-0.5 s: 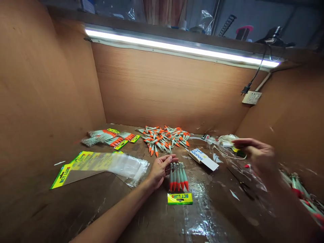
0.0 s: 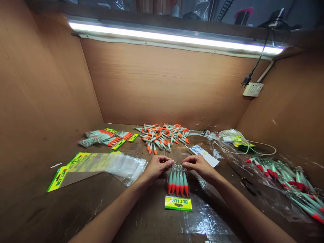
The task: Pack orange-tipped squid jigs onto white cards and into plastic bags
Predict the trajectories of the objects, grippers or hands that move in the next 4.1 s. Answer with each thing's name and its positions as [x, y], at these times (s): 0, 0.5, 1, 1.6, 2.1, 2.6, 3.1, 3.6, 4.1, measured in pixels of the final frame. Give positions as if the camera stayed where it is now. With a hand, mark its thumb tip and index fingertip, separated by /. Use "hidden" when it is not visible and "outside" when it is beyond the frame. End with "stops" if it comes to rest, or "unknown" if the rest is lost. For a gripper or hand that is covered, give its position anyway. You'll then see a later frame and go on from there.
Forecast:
clear BCT LURE bag filled with jigs: [178, 187] [177, 192] [178, 191] [178, 193] [176, 194] [123, 127] [99, 129] stops
folded white card with blue lettering: [205, 155] [205, 155] [205, 155] [205, 155] [205, 155] [201, 153] [180, 179] [171, 187] [170, 188]
left hand: [175, 161]/[174, 164] [178, 175]/[180, 162] [178, 186]/[178, 160] [170, 183]/[172, 163] [180, 184]/[175, 173] [132, 134]/[134, 135] [169, 192]/[179, 164] [165, 206]/[173, 170] [164, 198]/[172, 170]
right hand: [184, 164]/[182, 165] [182, 169]/[180, 169] [182, 172]/[179, 171] [196, 176]/[188, 178] [185, 174]/[180, 172] [204, 157]/[210, 144] [183, 168]/[188, 177] [154, 139]/[153, 141] [177, 142]/[178, 147]

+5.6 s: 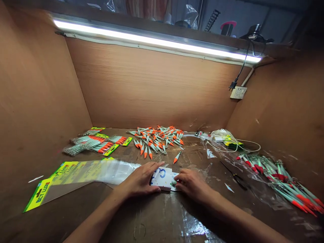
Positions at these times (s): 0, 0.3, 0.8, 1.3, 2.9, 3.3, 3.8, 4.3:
folded white card with blue lettering: [165, 179] [165, 179] [169, 180] [170, 173] [169, 176] [170, 175] [171, 171] [170, 174]
orange-tipped squid jig: [177, 157] [177, 157] [177, 158] [185, 150] [176, 177] stops
orange-tipped squid jig: hidden hidden hidden hidden [162, 133] [176, 139] [184, 163] [176, 172]
left hand: [159, 190]/[166, 163] [160, 190]/[166, 163] [161, 192]/[167, 163] [160, 183]/[165, 157] [161, 191]/[164, 158] [162, 190]/[164, 157] [162, 183]/[162, 154] [162, 187]/[164, 156]
right hand: [178, 184]/[177, 184] [174, 185]/[173, 189] [177, 162]/[176, 163] [189, 153]/[188, 151] [166, 139]/[166, 141] [179, 141]/[178, 140] [191, 164]/[188, 164] [176, 162]/[174, 165]

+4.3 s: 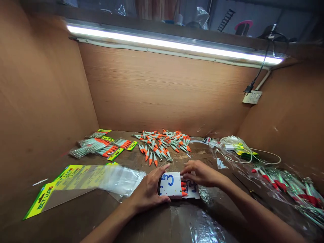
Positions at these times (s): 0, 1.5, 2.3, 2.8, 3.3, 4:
orange-tipped squid jig: hidden [191, 163] [187, 180] [185, 186] stops
orange-tipped squid jig: hidden hidden hidden hidden [172, 143] [195, 162]
left hand: [168, 201]/[170, 165] [168, 199]/[171, 166] [170, 201]/[173, 167] [170, 206]/[173, 168] [169, 210]/[173, 170] [168, 204]/[173, 168]
right hand: [184, 172]/[181, 175] [196, 169]/[193, 164] [191, 182]/[189, 181] [181, 155]/[180, 156] [176, 145]/[178, 147] [200, 167]/[195, 166]

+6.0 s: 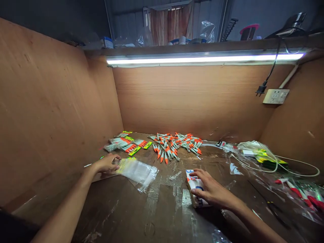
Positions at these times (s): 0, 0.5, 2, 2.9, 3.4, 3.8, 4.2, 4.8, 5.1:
folded white card with blue lettering: [197, 188] [202, 182] [196, 181] [187, 189] [188, 188] [190, 188] [191, 186] [189, 184] [189, 184]
clear BCT LURE bag with yellow header: [119, 170] [118, 171] [164, 191] [163, 181] [155, 182] [155, 179] [158, 180] [172, 179] [172, 179]
orange-tipped squid jig: hidden hidden [197, 175] [184, 183] [184, 181] [184, 181] [186, 179] stops
orange-tipped squid jig: hidden hidden [197, 179] [184, 187] [184, 185] [184, 184] [185, 182] stops
orange-tipped squid jig: hidden hidden [197, 181] [184, 190] [183, 188] [184, 187] [185, 185] stops
orange-tipped squid jig: hidden hidden [197, 185] [183, 193] [183, 191] [183, 191] [185, 188] stops
orange-tipped squid jig: hidden hidden [198, 190] [183, 198] [183, 197] [183, 196] [185, 193] stops
left hand: [120, 165]/[119, 160] [124, 157]/[120, 158] [177, 176]/[177, 177] [183, 191]/[181, 181] [182, 198]/[179, 189] [179, 192]/[179, 191] [181, 186]/[181, 187] [178, 197]/[183, 175] [180, 200]/[184, 175]
right hand: [195, 191]/[190, 178] [209, 195]/[201, 170] [217, 194]/[198, 168] [201, 206]/[188, 174] [200, 206]/[190, 172] [199, 205]/[190, 171] [201, 204]/[190, 170] [199, 201]/[191, 182] [199, 200]/[191, 180]

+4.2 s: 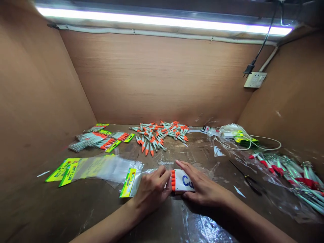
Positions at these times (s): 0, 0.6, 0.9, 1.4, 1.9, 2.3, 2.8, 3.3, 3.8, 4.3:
folded white card with blue lettering: [180, 181] [177, 178] [176, 178] [183, 179] [198, 183] [171, 147] [144, 162] [142, 167] [177, 131] [194, 156]
clear BCT LURE bag with yellow header: [140, 182] [159, 177] [158, 177] [154, 177] [155, 177] [163, 171] [154, 179] [150, 189] [149, 186] [152, 186]
orange-tipped squid jig: [173, 171] [174, 170] [173, 170] hidden hidden hidden hidden hidden [142, 188] [144, 188]
orange-tipped squid jig: [173, 175] [174, 174] [173, 174] hidden hidden hidden hidden hidden [146, 186] [149, 186]
orange-tipped squid jig: [173, 180] [174, 179] [174, 178] hidden hidden hidden hidden hidden [149, 184] [152, 185]
orange-tipped squid jig: [173, 184] [174, 182] [174, 182] hidden hidden hidden hidden hidden [153, 183] [156, 182]
orange-tipped squid jig: [173, 188] [174, 187] [173, 187] hidden hidden hidden hidden hidden [156, 181] [160, 179]
left hand: [169, 181]/[169, 182] [166, 193]/[170, 168] [168, 196]/[172, 168] [180, 193]/[180, 166] [194, 195]/[190, 165] [171, 153]/[168, 140] [139, 155]/[152, 137] [143, 155]/[162, 148] [133, 146]/[157, 143] [137, 146]/[158, 142]
right hand: [190, 195]/[178, 163] [188, 193]/[179, 174] [188, 191]/[179, 171] [187, 194]/[181, 172] [188, 194]/[187, 161] [195, 174]/[201, 147] [193, 169]/[195, 148] [160, 149]/[156, 130] [183, 123]/[186, 115] [157, 183]/[159, 182]

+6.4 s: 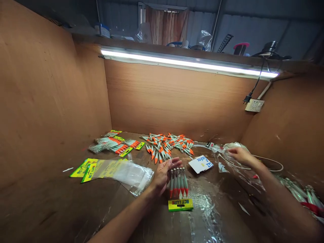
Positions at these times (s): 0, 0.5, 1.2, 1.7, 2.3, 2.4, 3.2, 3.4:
clear BCT LURE bag with yellow header: [179, 189] [182, 192] [183, 208] [181, 208] [182, 213] [182, 212] stops
orange-tipped squid jig: [171, 185] [175, 189] [174, 201] [173, 203] [173, 207] [173, 206] [175, 206] [175, 203]
orange-tipped squid jig: [175, 184] [179, 188] [178, 201] [177, 203] [177, 207] [177, 206] [178, 205] [179, 202]
orange-tipped squid jig: [179, 184] [182, 188] [181, 200] [181, 202] [181, 207] [181, 206] [182, 205] [182, 202]
orange-tipped squid jig: [182, 184] [186, 187] [185, 200] [185, 202] [185, 207] [185, 206] [186, 206] [186, 203]
orange-tipped squid jig: [185, 183] [189, 187] [189, 199] [188, 202] [189, 207] [189, 206] [191, 209] [190, 207]
left hand: [173, 160]/[179, 159] [180, 165]/[184, 163] [175, 183]/[174, 181] [180, 194]/[181, 177] [179, 194]/[184, 191] [179, 196]/[184, 190] [173, 183]/[175, 182] [175, 185]/[173, 186]

